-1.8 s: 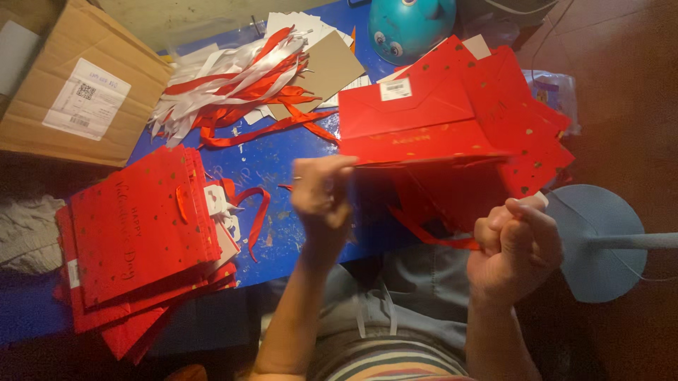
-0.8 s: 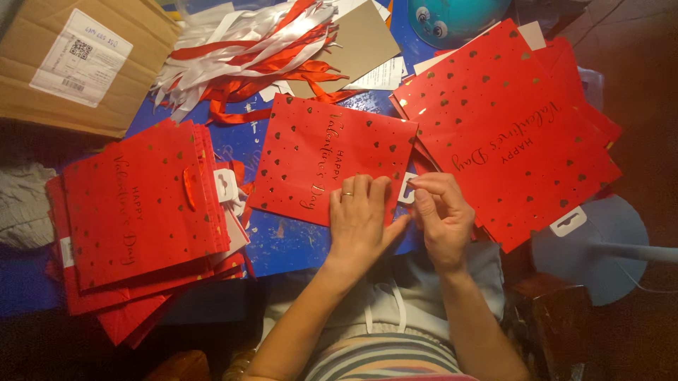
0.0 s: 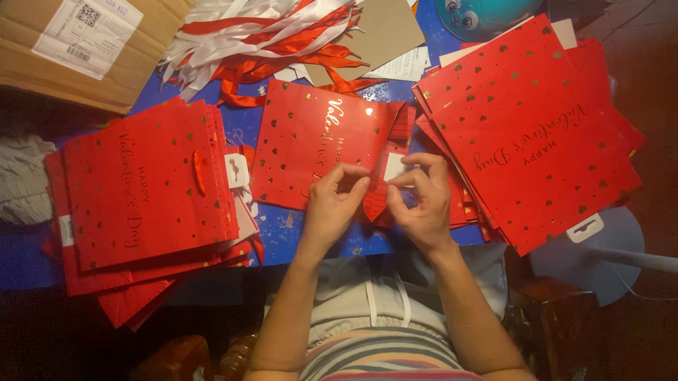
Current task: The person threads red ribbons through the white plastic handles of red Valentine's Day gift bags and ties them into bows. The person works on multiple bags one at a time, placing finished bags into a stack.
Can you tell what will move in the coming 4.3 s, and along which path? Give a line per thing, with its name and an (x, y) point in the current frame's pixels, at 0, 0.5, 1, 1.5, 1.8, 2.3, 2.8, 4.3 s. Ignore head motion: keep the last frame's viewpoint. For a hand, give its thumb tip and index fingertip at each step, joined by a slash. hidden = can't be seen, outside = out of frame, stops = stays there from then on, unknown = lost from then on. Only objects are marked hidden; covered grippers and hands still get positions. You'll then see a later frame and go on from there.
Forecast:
red satin ribbon: (458, 224) (445, 213) (451, 231) (366, 168) (363, 156) (337, 157) (331, 159) (313, 158)
left hand: (367, 180)/(368, 172) (365, 182)/(368, 168) (352, 170)/(349, 160) (363, 170)/(362, 166) (361, 165)/(364, 154) (344, 157)/(344, 161) (341, 158)/(345, 155) (301, 174)/(310, 167)

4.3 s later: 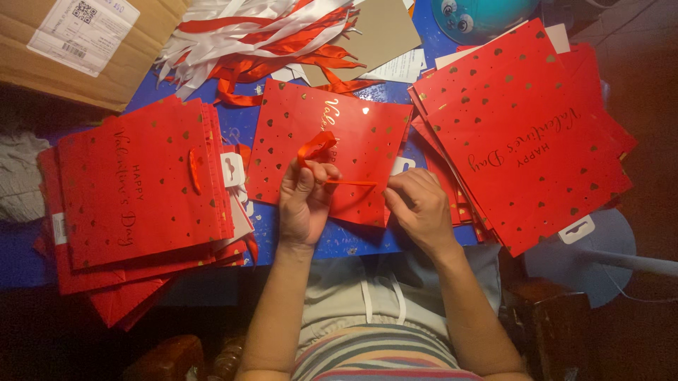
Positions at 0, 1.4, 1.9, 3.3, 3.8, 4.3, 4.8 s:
red Valentine's gift bag: (331, 150) (329, 158) (322, 153) (305, 149) (300, 155) (298, 152) (291, 153)
red satin ribbon: (318, 157) (359, 178) (352, 173) (351, 159) (367, 148) (342, 153) (338, 152)
left hand: (306, 172)/(314, 166) (368, 160)/(364, 162) (361, 155)/(354, 160) (372, 153)/(354, 150) (366, 155)/(342, 156) (360, 154)/(337, 149) (359, 154)/(338, 138)
right hand: (388, 191)/(389, 187) (390, 182)/(397, 154) (381, 184)/(390, 146) (373, 153)/(373, 143) (407, 146)/(411, 140) (372, 149)/(369, 144) (362, 157)/(363, 138)

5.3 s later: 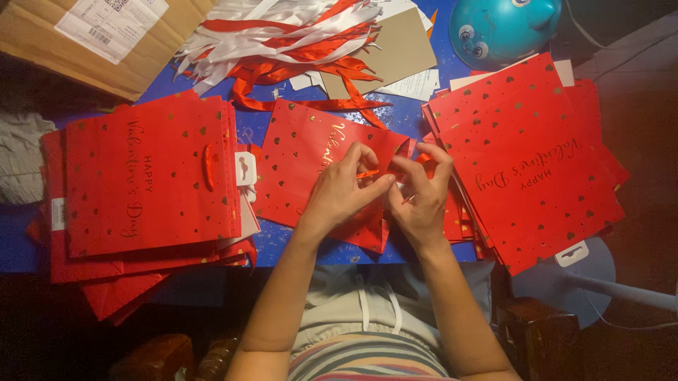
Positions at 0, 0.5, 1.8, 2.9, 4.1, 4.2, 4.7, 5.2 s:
red Valentine's gift bag: (326, 171) (328, 172) (316, 194) (382, 220) (329, 196) stops
red satin ribbon: (371, 175) (392, 171) hidden (478, 228) hidden hidden hidden hidden
red satin ribbon: (305, 105) (305, 105) (305, 105) (305, 105) (278, 115) (284, 124) (347, 185) (537, 259)
left hand: (393, 180)/(371, 162) (394, 180)/(372, 163) (351, 249)/(328, 261) outside (349, 138)/(345, 109) (356, 150)/(361, 121) (398, 240)/(416, 212) (413, 235)/(399, 187)
right hand: (392, 180)/(397, 163) (391, 179)/(405, 152) (357, 250)/(360, 238) (479, 227)/(489, 224) (401, 201)/(400, 184) (406, 197)/(406, 181) (458, 223)/(454, 201) (662, 287)/(651, 273)

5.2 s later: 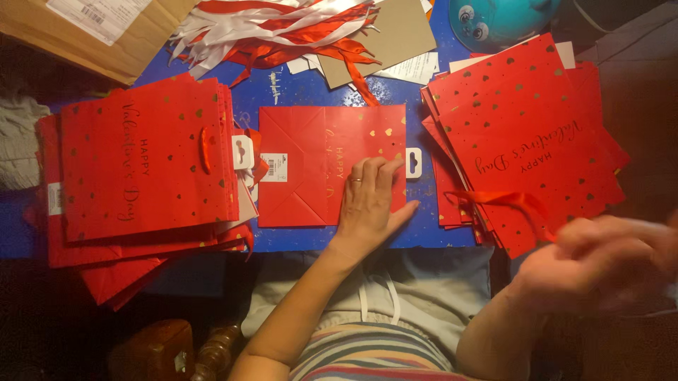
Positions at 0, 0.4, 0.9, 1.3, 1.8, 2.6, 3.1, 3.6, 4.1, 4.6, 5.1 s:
red Valentine's gift bag: (333, 165) (322, 155) (319, 155) (323, 157) stops
red satin ribbon: (514, 200) (464, 208) (447, 195) (453, 199) (454, 198) (449, 194) (448, 194) (440, 192) (356, 172) (351, 178) (342, 173)
left hand: (412, 205)/(399, 159) (379, 190)/(366, 158) (353, 183)/(351, 158) (361, 189)/(365, 165) (361, 188)/(367, 165) (359, 187)/(365, 166) (362, 190)/(367, 172) (352, 172)/(352, 169) (365, 181)/(367, 165) (365, 182)/(365, 180) (355, 173)/(354, 168)
right hand: (621, 228)/(615, 222) (401, 185)/(391, 160) (375, 186)/(376, 182) (385, 188)/(384, 184) (385, 187)/(384, 183) (381, 187)/(381, 182) (380, 186)/(380, 173) (376, 187)/(375, 173) (380, 190)/(372, 173) (382, 190)/(376, 176) (384, 185)/(378, 178)

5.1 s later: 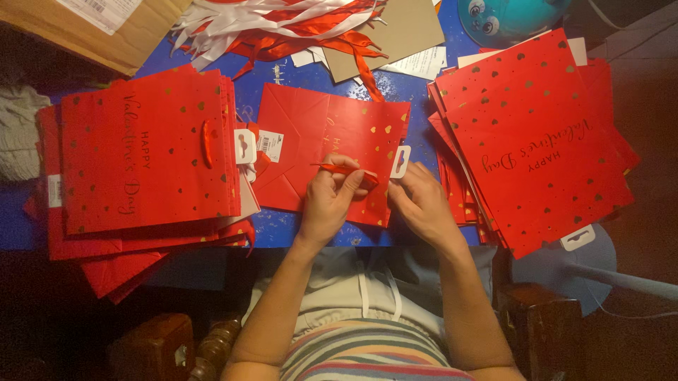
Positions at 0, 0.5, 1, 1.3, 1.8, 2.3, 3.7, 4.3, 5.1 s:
red satin ribbon: (347, 171) (351, 165) (351, 170) (353, 178) (346, 180) (324, 174) (328, 193) (332, 204) (357, 157)
left hand: (360, 172)/(359, 166) (375, 175)/(368, 178) (375, 177)/(366, 162) (367, 183)/(365, 172) (370, 181)/(364, 156) (350, 163)/(343, 151) (349, 165)/(353, 164) (364, 172)/(359, 173) (336, 143)/(329, 143)

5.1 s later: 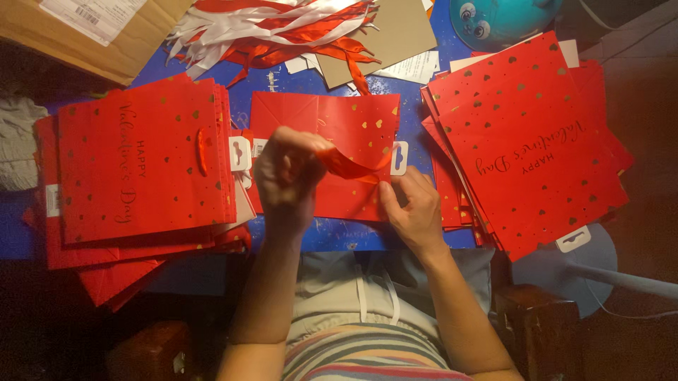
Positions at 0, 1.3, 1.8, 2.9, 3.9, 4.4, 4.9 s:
red satin ribbon: (347, 167) (360, 204) (359, 215) (359, 222) (345, 222) (337, 209) (339, 199)
left hand: (325, 153)/(318, 152) (371, 130)/(367, 130) (370, 138)/(365, 127) (359, 132)/(370, 129) (367, 137)/(360, 127) (369, 133)/(366, 123) (366, 132)/(370, 116)
right hand: (383, 184)/(384, 179) (394, 180)/(410, 145) (395, 188)/(401, 149) (393, 187)/(395, 153) (388, 196)/(379, 162) (392, 139)/(389, 124) (382, 134)/(384, 127)

